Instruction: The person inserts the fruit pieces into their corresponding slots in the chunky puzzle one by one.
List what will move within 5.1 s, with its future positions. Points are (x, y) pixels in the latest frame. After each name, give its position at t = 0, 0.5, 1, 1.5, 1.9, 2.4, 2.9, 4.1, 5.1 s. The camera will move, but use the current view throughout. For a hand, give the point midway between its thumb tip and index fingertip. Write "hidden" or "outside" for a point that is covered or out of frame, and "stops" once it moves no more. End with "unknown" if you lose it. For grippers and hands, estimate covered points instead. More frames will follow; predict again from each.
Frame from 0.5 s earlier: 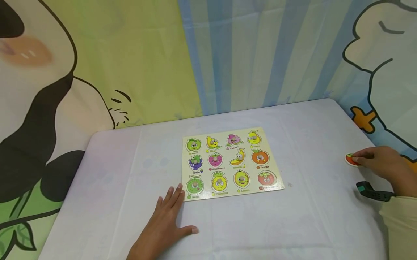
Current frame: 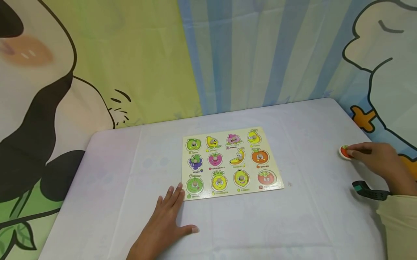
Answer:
red persimmon puzzle piece: (347, 152) (330, 148) (310, 153) (290, 162) (281, 166) (274, 165) (264, 174) stops
right hand: (350, 152) (331, 148) (310, 152) (291, 162) (281, 166) (273, 166) (264, 174) (265, 177) (263, 178)

